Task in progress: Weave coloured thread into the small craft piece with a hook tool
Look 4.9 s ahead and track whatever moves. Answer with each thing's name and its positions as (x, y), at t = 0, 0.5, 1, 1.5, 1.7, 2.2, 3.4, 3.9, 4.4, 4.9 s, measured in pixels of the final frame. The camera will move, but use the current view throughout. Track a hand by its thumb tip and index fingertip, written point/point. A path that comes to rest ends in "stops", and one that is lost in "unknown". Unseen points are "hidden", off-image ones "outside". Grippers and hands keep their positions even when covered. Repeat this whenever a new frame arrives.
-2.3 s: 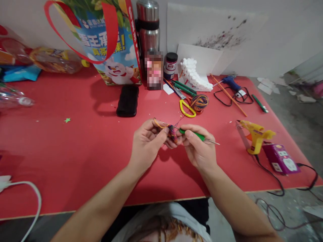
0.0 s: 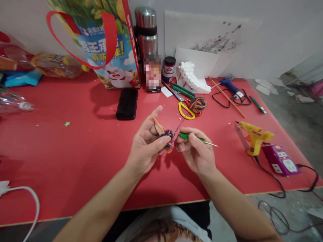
green-handled crochet hook: (192, 138) (195, 138) (197, 139) (199, 146) (198, 146) (205, 140) (205, 138) (205, 139) (204, 138) (205, 128)
small multicoloured crochet piece: (168, 140) (168, 143) (163, 144) (163, 151) (164, 157) (165, 148) (165, 136) (166, 136) (167, 137) (174, 135)
left hand: (173, 136)/(161, 107) (174, 141)/(163, 107) (169, 142)/(164, 107) (169, 154)/(181, 127) (170, 162)/(186, 136) (171, 151)/(176, 120) (170, 138)/(158, 105) (172, 139)/(159, 106) (173, 140)/(160, 106) (175, 135)/(170, 114)
right hand: (190, 135)/(183, 130) (192, 136)/(187, 130) (194, 137)/(188, 133) (192, 144)/(188, 143) (193, 146)/(188, 145) (200, 138)/(197, 137) (199, 135)/(195, 133) (199, 135)/(195, 132) (198, 134)/(195, 133) (201, 123)/(197, 118)

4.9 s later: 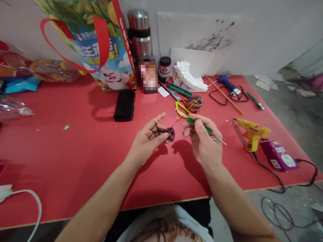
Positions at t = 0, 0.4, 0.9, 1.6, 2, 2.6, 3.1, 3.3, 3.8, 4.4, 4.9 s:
green-handled crochet hook: (199, 126) (186, 128) (187, 127) (179, 130) (180, 129) (180, 129) (178, 126) (178, 128) (176, 129) (178, 127) (183, 125)
small multicoloured crochet piece: (169, 134) (170, 133) (170, 133) (163, 133) (161, 132) (161, 133) (164, 132) (165, 137) (164, 136) (168, 134) (173, 133)
left hand: (170, 134)/(165, 113) (171, 136)/(163, 116) (167, 129)/(166, 126) (164, 128)/(160, 129) (160, 123)/(161, 127) (163, 125)/(162, 129) (166, 132)/(162, 129) (166, 131)/(164, 133) (166, 131)/(165, 134) (153, 120)/(153, 124) (145, 120)/(144, 117)
right hand: (195, 121)/(191, 117) (173, 134)/(177, 121) (175, 133)/(180, 120) (168, 138)/(171, 124) (168, 137)/(172, 124) (168, 136)/(172, 124) (167, 131)/(171, 123) (167, 134)/(169, 124) (167, 136)/(168, 125) (171, 134)/(171, 122) (177, 134)/(175, 120)

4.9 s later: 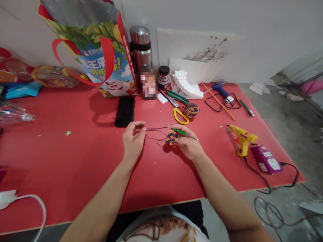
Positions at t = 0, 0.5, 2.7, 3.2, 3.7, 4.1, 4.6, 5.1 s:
green-handled crochet hook: (181, 132) (179, 132) (190, 128) (189, 134) (186, 134) (178, 137) stops
small multicoloured crochet piece: (171, 138) (166, 138) (157, 144) stops
ball of multicoloured thread: (191, 110) (191, 110) (191, 110) (191, 110) (191, 110) (190, 109) (196, 107) (195, 104)
left hand: (146, 128)/(145, 125) (166, 139)/(166, 141) unknown
right hand: (175, 141)/(173, 128) (168, 141)/(171, 128) (187, 121)/(183, 125) (184, 136)/(180, 128) (192, 139)/(181, 134) (185, 117)/(188, 102) (197, 112)/(195, 98) (188, 110)/(182, 101)

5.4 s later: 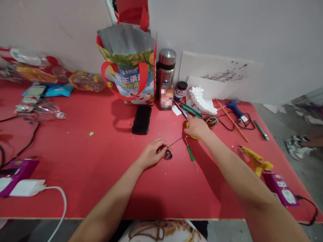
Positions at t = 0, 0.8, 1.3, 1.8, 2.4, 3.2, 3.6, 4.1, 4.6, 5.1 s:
scissors with yellow and red handles: (188, 121) (193, 119) (220, 99) (202, 150) (189, 167) (187, 159) (183, 160) (184, 157) (182, 156) (181, 156)
left hand: (166, 147)/(167, 149) (167, 150)/(168, 151) (166, 148)/(166, 149) (163, 141)/(161, 141) (161, 146)/(162, 144) (158, 142)/(157, 136) (159, 144)/(159, 144) (164, 146)/(163, 147) (162, 141)/(160, 142) (165, 142)/(161, 144)
right hand: (186, 128)/(188, 120) (194, 127)/(194, 120) (208, 107)/(214, 94) (220, 143)/(190, 154) (198, 157)/(180, 171) (194, 148)/(178, 167) (186, 150)/(176, 168) (190, 149)/(175, 164) (182, 156)/(175, 163) (180, 157)/(175, 163)

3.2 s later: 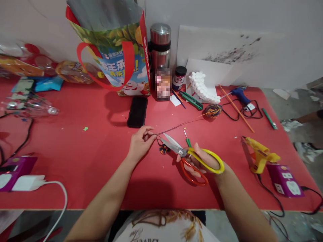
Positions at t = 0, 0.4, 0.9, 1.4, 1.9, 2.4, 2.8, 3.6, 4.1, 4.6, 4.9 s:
small multicoloured crochet piece: (165, 149) (165, 149) (165, 149) (165, 149) (165, 149) (165, 149) (165, 149) (156, 135) (144, 126) (151, 129) (157, 130)
scissors with yellow and red handles: (185, 154) (181, 155) (182, 152) (180, 151) (178, 151) (192, 149) (216, 153) (214, 159) stops
left hand: (156, 135)/(154, 130) (156, 138)/(157, 138) (161, 140)/(161, 141) (159, 135)/(157, 135) (162, 136)/(158, 137) (159, 135)/(157, 136) (150, 131)/(148, 129) (154, 134)/(153, 136) (143, 128)/(142, 127) (148, 133)/(149, 129) (148, 135)/(157, 128)
right hand: (193, 142)/(176, 162) (185, 144)/(174, 162) (188, 143)/(174, 158) (179, 151)/(173, 157) (177, 151)/(172, 157) (186, 153)/(186, 154) (217, 157)/(220, 157) (188, 123)/(175, 125) (170, 124)/(156, 136) (164, 118)/(152, 127) (160, 127)/(158, 124)

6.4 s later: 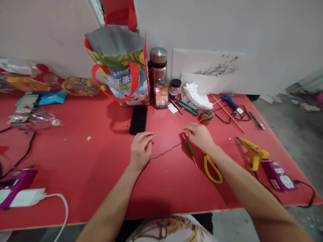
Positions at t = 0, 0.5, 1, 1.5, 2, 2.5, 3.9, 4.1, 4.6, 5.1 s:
green-handled crochet hook: (189, 149) (189, 149) (189, 154) (187, 137) (184, 149) (186, 151) (183, 149) (185, 147) (196, 142) (198, 143)
left hand: (150, 140)/(156, 137) (173, 154)/(170, 156) (151, 121)/(146, 116) (160, 134)/(156, 127) (174, 145)/(174, 140) (177, 150)/(180, 145) (172, 143)/(173, 136) (173, 144)/(174, 141) (174, 146)/(173, 144) (182, 158)/(184, 155)
right hand: (188, 131)/(181, 130) (191, 157)/(195, 150) (195, 162)/(191, 158) (185, 147)/(179, 145) (174, 152)/(174, 158) (177, 156)/(176, 162) (174, 151)/(171, 157) (176, 149)/(172, 153) (186, 142)/(183, 142) (187, 142)/(183, 141)

